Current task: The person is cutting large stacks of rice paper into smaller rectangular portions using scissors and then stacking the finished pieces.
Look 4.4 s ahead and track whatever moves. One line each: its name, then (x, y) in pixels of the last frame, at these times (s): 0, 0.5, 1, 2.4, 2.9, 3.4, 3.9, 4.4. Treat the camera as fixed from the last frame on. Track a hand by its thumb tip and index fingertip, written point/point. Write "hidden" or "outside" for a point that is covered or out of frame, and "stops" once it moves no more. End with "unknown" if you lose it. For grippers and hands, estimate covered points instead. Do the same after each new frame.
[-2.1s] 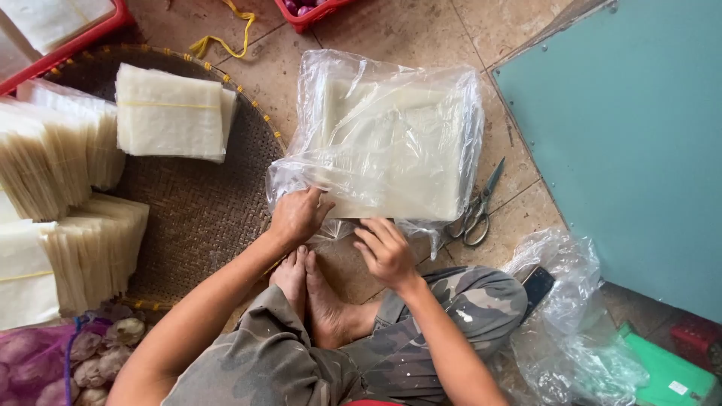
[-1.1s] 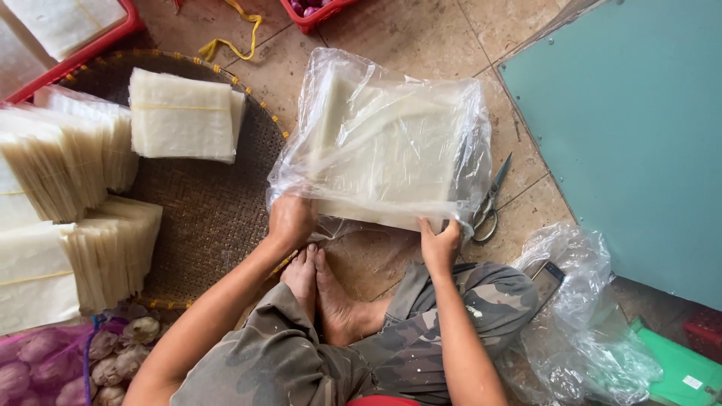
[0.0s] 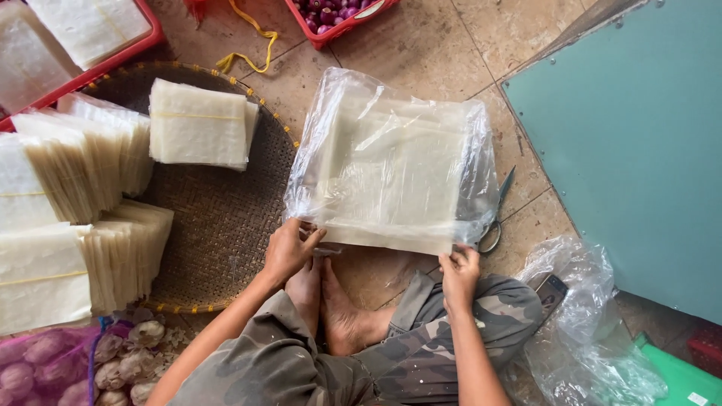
clear plastic bag: (393, 156) (399, 131) (396, 144) (401, 143) (400, 145) (400, 132) (364, 201) (357, 200)
thick stack of large rice paper bundles: (393, 169) (401, 162) (388, 178) (397, 173) (398, 171) (398, 169) (359, 249) (344, 239)
left hand: (324, 233)/(311, 231) (325, 197)/(317, 192) (332, 223)/(317, 226) (350, 196)/(332, 193) (360, 178)/(338, 181) (354, 173)/(346, 165) (297, 257)/(299, 250) (274, 276)/(276, 244)
right hand: (439, 253)/(457, 246) (466, 210)/(477, 205) (437, 248)/(443, 240) (433, 221)/(455, 210) (437, 205)/(461, 195) (455, 203)/(454, 195) (432, 279)/(417, 274) (466, 238)/(419, 221)

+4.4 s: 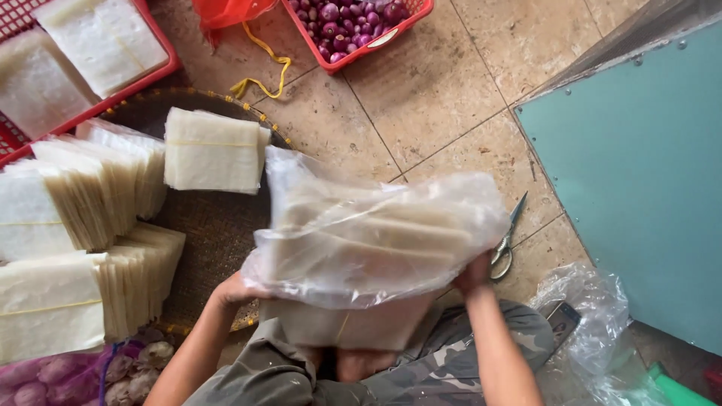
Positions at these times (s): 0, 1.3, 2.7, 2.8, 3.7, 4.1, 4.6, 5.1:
clear plastic bag: (378, 231) (426, 127) (454, 145) (454, 145) (454, 145) (430, 173) (500, 230) (500, 230)
thick stack of large rice paper bundles: (363, 268) (367, 263) (347, 282) (346, 285) (438, 157) (402, 221) (409, 212) (403, 218)
bundle of large rice paper sheets: hidden hidden (342, 299) (341, 299) (427, 174) (385, 239) (400, 218) (402, 218)
yellow rubber band: hidden hidden (347, 296) (344, 299) (427, 179) (390, 239) (405, 219) (405, 220)
left hand: (293, 301)/(294, 267) (316, 302)/(327, 251) (279, 318)/(282, 281) (276, 318)/(282, 279) (385, 160)/(382, 142) (335, 228)/(331, 217) (355, 227)/(330, 194) (343, 249)/(330, 216)
right hand: (485, 269)/(436, 248) (498, 181)/(497, 186) (435, 286)/(410, 246) (419, 287)/(411, 256) (469, 166)/(483, 166) (431, 221)/(442, 214) (449, 206)/(471, 193) (434, 246)/(466, 231)

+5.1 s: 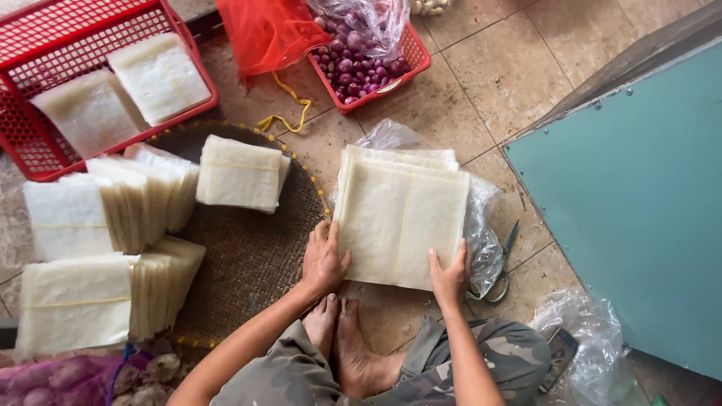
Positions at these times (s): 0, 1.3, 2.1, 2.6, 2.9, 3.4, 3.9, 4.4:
thick stack of large rice paper bundles: (402, 218) (464, 217) stops
bundle of large rice paper sheets: (402, 226) (398, 244) (391, 256) (390, 213) (400, 218) (393, 231) (392, 225) (387, 227)
yellow rubber band: (404, 228) (401, 245) (413, 222) (489, 245) (527, 257) (545, 252) hidden hidden
left hand: (347, 254)/(336, 222) (331, 234)/(352, 241) (344, 274)/(348, 261) (349, 251)/(341, 240) (360, 239)/(351, 228) (345, 240)/(334, 224) (339, 236)/(330, 214) (337, 236)/(321, 208)
right hand: (431, 253)/(461, 240) (451, 294)/(453, 276) (410, 225)/(409, 218) (509, 240)/(510, 241) (529, 254)/(526, 251) (544, 251)/(544, 248) (495, 282)/(499, 280) (495, 285)/(499, 283)

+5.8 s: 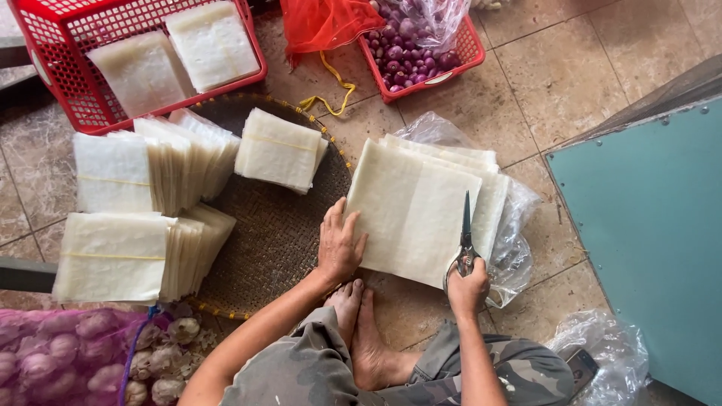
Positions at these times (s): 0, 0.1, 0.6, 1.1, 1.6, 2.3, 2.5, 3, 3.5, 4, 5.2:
thin stack of rice paper sheets: hidden hidden hidden (424, 216) (417, 218) (409, 194) (414, 198) (416, 202) (416, 214) (406, 221) (381, 225)
metal scissors: (466, 246) (464, 247) (466, 251) (477, 251) (507, 256) (439, 322) (452, 312) (445, 307) (455, 304) (460, 290) (467, 233)
left hand: (365, 236)/(359, 212) (364, 235)/(352, 202) (367, 232)/(347, 197) (377, 238)/(369, 207) (378, 233)/(374, 210) (362, 216)/(361, 198) (364, 222)/(363, 203) (364, 225)/(366, 206) (366, 233)/(368, 214) (364, 240)/(366, 221) (365, 244)/(360, 229)
right hand: (457, 264)/(464, 266) (458, 264)/(464, 266) (457, 264)/(463, 264) (456, 265)/(461, 266) (452, 263)/(458, 263) (404, 340)/(389, 329) (408, 313)/(391, 312) (400, 318)/(394, 325) (405, 310)/(393, 315) (403, 294)/(393, 310) (421, 218)/(398, 232)

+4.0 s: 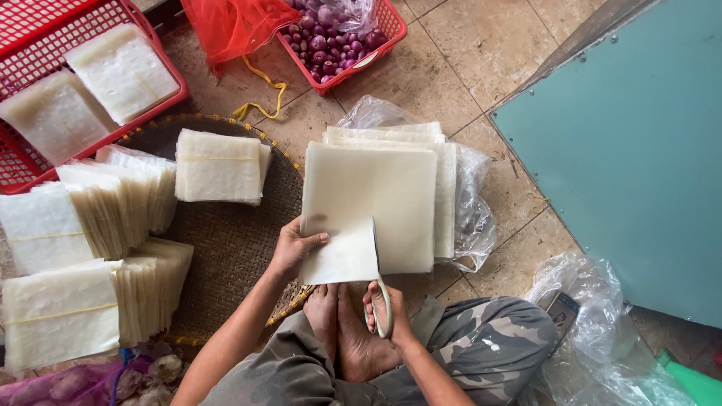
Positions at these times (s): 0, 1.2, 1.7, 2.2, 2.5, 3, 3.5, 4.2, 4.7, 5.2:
thin stack of rice paper sheets: (363, 211) (339, 221) (337, 218) (352, 232) (370, 207) (335, 208) (335, 208) (344, 214) (354, 216) (350, 228)
metal scissors: (378, 276) (379, 218) (378, 196) (403, 205) (430, 216) (420, 260) (373, 295) (363, 276) (368, 284) (366, 274)
left hand: (326, 239)/(324, 220) (327, 242)/(320, 229) (325, 240)/(318, 228) (335, 249)/(331, 238) (316, 262)/(329, 232) (306, 235)/(299, 226) (306, 229)/(297, 225) (313, 234)/(307, 226) (318, 234)/(312, 226) (322, 242)/(315, 232)
right hand: (372, 284)/(367, 301) (374, 205)/(360, 223) (378, 187)/(366, 201) (372, 226)/(379, 217) (392, 218)/(405, 218) (403, 275)/(397, 280) (372, 309)/(370, 320) (366, 293)/(354, 304) (362, 299)/(359, 307) (361, 285)/(355, 300)

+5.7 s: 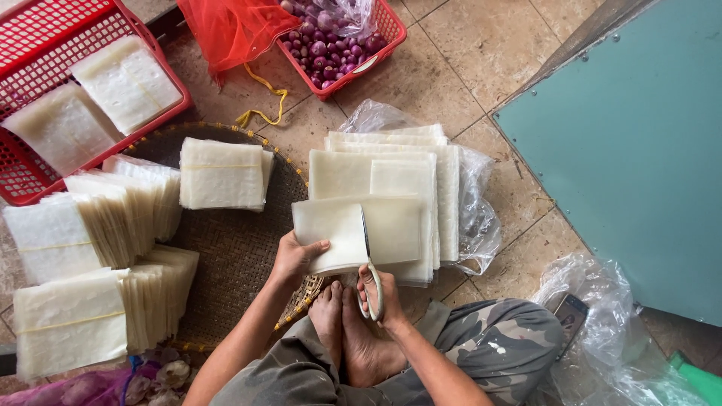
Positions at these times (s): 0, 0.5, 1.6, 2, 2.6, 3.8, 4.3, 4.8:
thin stack of rice paper sheets: (344, 233) (334, 234) (383, 230) (384, 238) (246, 262) (239, 262) stops
half-width stack of rice paper sheets: (404, 186) (404, 186) (404, 186) (404, 186) (404, 186) (414, 230) (351, 197) (375, 223)
metal scissors: (369, 262) (369, 239) (418, 225) (424, 227) (452, 242) (464, 223) (419, 228) (489, 237)
left hand: (329, 244)/(316, 237) (329, 243)/(315, 237) (382, 235)/(353, 200) (371, 230)/(379, 208) (238, 279)/(225, 269) (384, 248)/(373, 224) (352, 221)/(333, 164) (360, 224)/(358, 219)
right hand: (366, 259)/(360, 288) (371, 233)/(351, 257) (405, 240)/(418, 242) (404, 245)/(421, 244) (430, 246)/(443, 247) (443, 239)/(460, 239) (434, 223)/(440, 225) (465, 233)/(480, 236)

